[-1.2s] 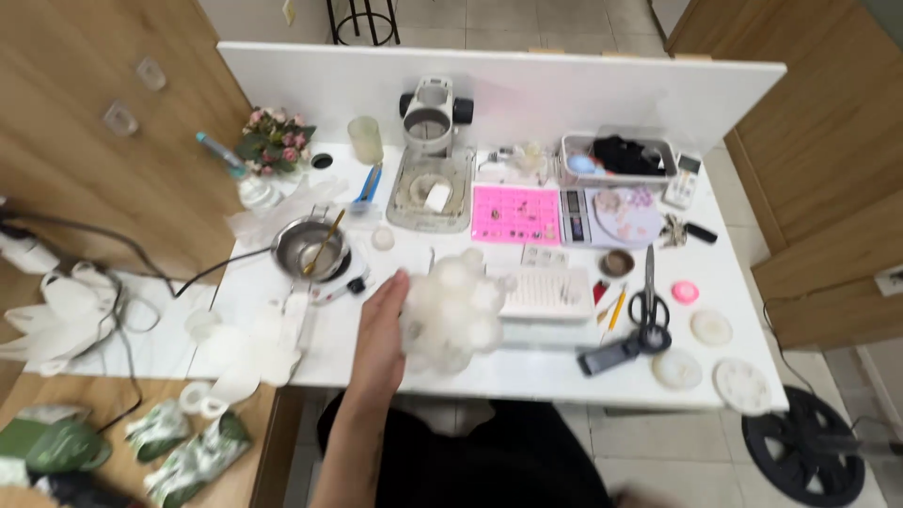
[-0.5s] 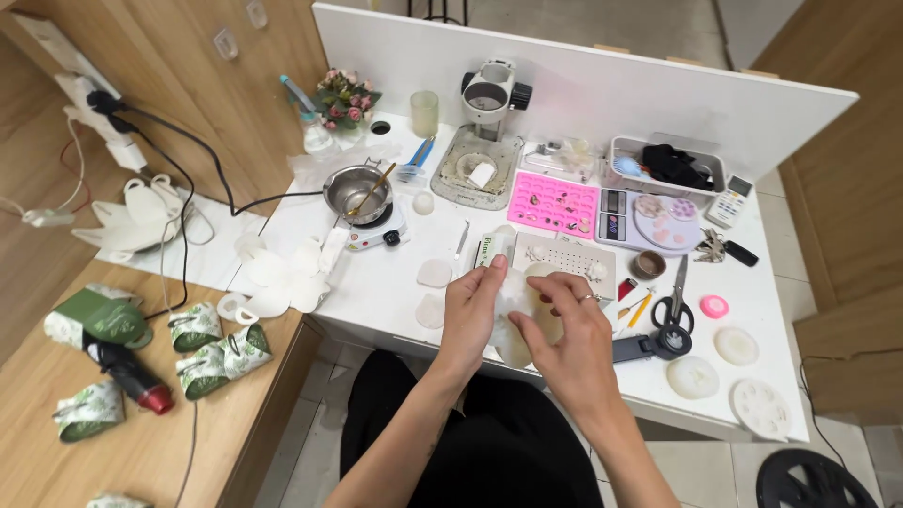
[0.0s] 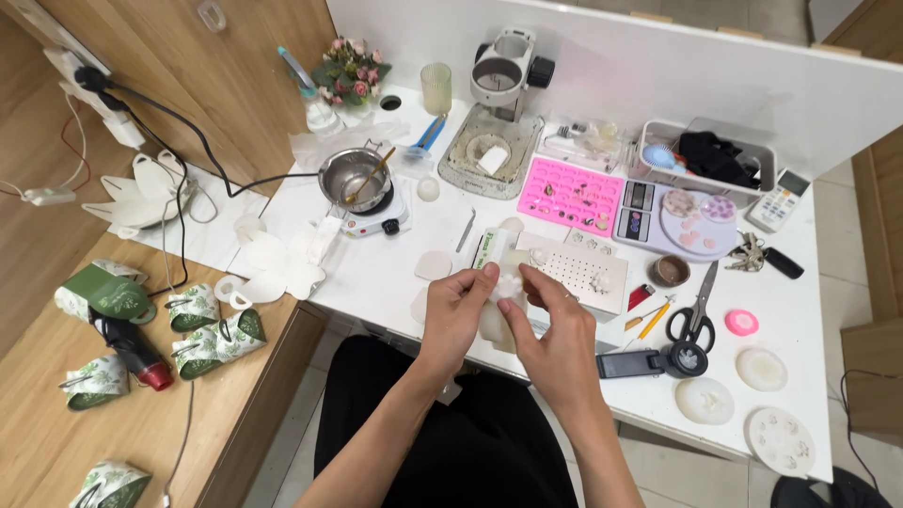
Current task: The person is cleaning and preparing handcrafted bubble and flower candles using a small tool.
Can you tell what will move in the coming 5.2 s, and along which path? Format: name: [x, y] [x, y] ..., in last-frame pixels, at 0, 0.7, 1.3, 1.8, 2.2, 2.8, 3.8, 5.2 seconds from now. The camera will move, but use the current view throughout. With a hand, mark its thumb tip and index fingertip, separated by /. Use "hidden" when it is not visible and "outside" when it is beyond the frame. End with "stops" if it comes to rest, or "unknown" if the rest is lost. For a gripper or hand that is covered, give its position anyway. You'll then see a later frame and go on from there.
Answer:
translucent flower-shaped silicone mold: [501, 299] [511, 305] [510, 316] [541, 319] [531, 320] [524, 318] [523, 314] [380, 294]
small white flower candle: [509, 284] [517, 299] [522, 313] [553, 301] [546, 304] [532, 300] [547, 312] [554, 319]
left hand: [489, 268]/[505, 286] [501, 285]/[505, 292] [497, 306]/[502, 305] [532, 327]/[525, 277] [519, 316]/[518, 261] [524, 304]/[525, 283] [506, 286]/[514, 275] [519, 315]/[557, 296]
right hand: [502, 310]/[524, 270] [507, 316]/[525, 292] [504, 330]/[533, 290] [546, 319]/[570, 283] [539, 318]/[556, 279] [525, 316]/[546, 280] [530, 318]/[556, 304] [553, 323]/[587, 298]

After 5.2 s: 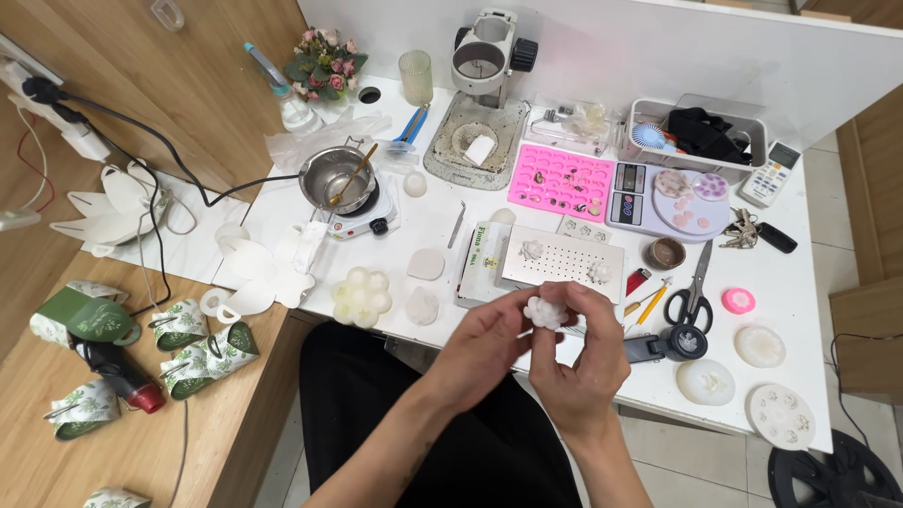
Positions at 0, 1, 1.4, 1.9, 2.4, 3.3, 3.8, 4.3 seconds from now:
small white flower candle: [543, 312] [546, 329] [549, 329] [551, 331] [541, 346] [548, 334] [545, 323] [548, 323]
left hand: [507, 310]/[545, 287] [526, 322]/[557, 309] [525, 314]/[561, 315] [530, 312]/[562, 326] [526, 323]/[552, 333] [530, 321]/[563, 312] [524, 309]/[555, 304] [523, 311]/[543, 317]
right hand: [542, 315]/[575, 289] [568, 317]/[562, 297] [579, 308]/[568, 291] [566, 313]/[555, 309] [560, 337]/[548, 324] [561, 325]/[551, 298] [538, 353]/[540, 299] [535, 343]/[544, 302]

